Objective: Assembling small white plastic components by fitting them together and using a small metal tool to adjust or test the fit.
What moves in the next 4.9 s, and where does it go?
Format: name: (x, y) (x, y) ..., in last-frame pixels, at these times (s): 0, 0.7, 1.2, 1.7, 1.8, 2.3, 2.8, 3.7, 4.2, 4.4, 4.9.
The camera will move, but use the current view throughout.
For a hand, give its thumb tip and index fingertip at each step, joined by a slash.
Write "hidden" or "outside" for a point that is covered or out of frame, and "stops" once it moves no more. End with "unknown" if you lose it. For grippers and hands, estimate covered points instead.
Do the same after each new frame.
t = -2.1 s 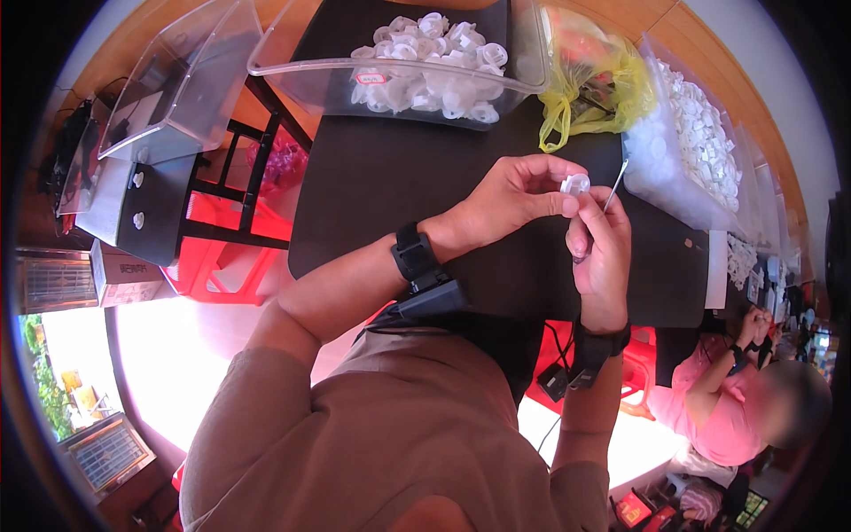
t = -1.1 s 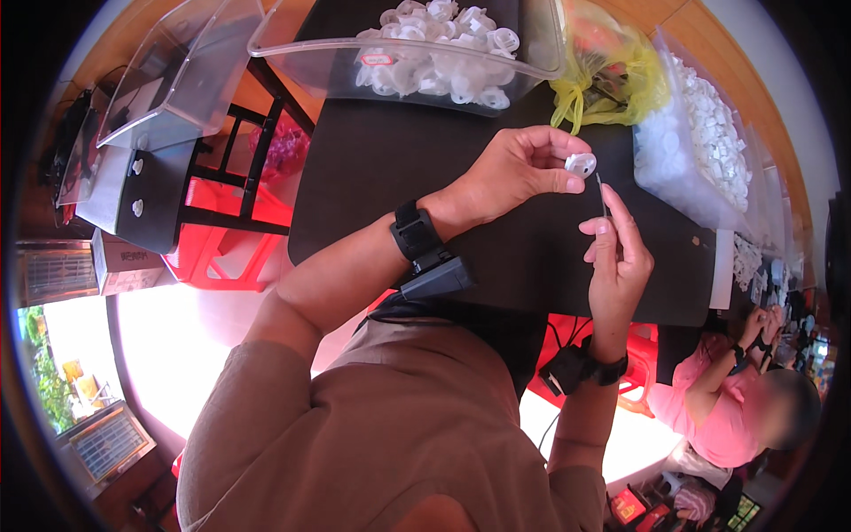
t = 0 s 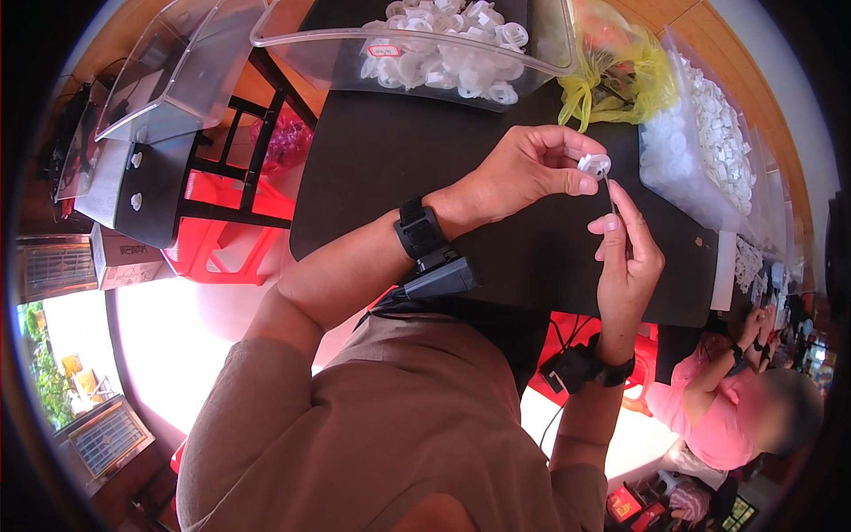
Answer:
small white plastic component: (594, 164) (595, 164) (596, 162) (598, 173) (597, 168) (599, 165) (601, 169) (596, 173) (597, 174) (596, 175) (591, 183)
right hand: (614, 215)/(611, 182) (614, 216)/(613, 183) (615, 214)/(612, 182) (620, 215)/(615, 184) (627, 218)/(621, 186) (628, 218)/(623, 187) (627, 218)/(621, 187) (642, 228)/(625, 195) (639, 221)/(625, 186) (638, 221)/(624, 186) (631, 229)/(615, 193)

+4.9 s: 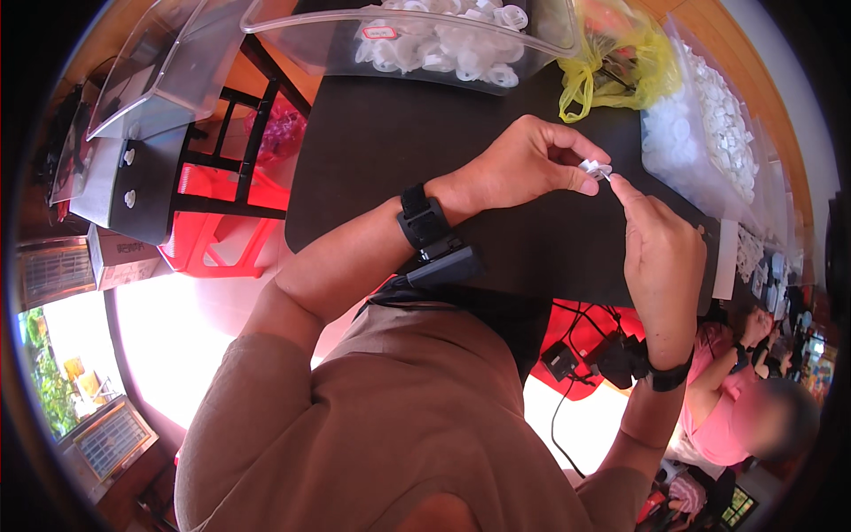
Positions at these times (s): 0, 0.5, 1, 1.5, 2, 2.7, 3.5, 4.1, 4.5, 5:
small white plastic component: (596, 169) (598, 167) (600, 163) (600, 158) (601, 159) (598, 162) (603, 170) (601, 156) (595, 149) (594, 149)
thin metal tool: (612, 181) (655, 193) (635, 160) (621, 193) (617, 190) (611, 187) (631, 167) (635, 173) (612, 181) (601, 167)
left hand: (593, 188)/(605, 164) (592, 181)/(605, 162) (592, 178)/(606, 158) (591, 169)/(607, 148) (593, 171)/(608, 151) (591, 176)/(606, 155) (592, 176)/(607, 158) (591, 170)/(605, 145) (588, 167)/(598, 139) (587, 167)/(598, 140)
right hand: (636, 216)/(621, 179) (642, 201)/(643, 166) (621, 172)/(612, 166) (629, 219)/(624, 184) (626, 219)/(621, 183) (627, 220)/(618, 181) (610, 179)/(613, 157) (612, 168)/(611, 168) (624, 219)/(617, 171) (614, 214)/(609, 163)

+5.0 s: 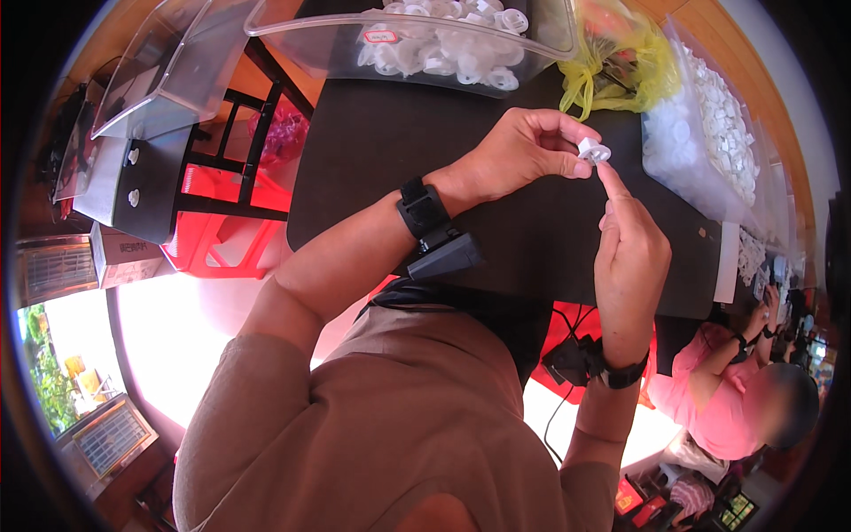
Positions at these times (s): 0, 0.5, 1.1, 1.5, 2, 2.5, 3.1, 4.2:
thin metal tool: (600, 168) (606, 167) (614, 167) (601, 160) hidden hidden (630, 154) (612, 178)
right hand: (613, 214)/(607, 163) (611, 214)/(603, 166) (631, 217)/(617, 166) (622, 208)/(610, 159) (617, 203)/(604, 158) (617, 211)/(600, 165) (606, 173)/(616, 139) (622, 215)/(615, 168)

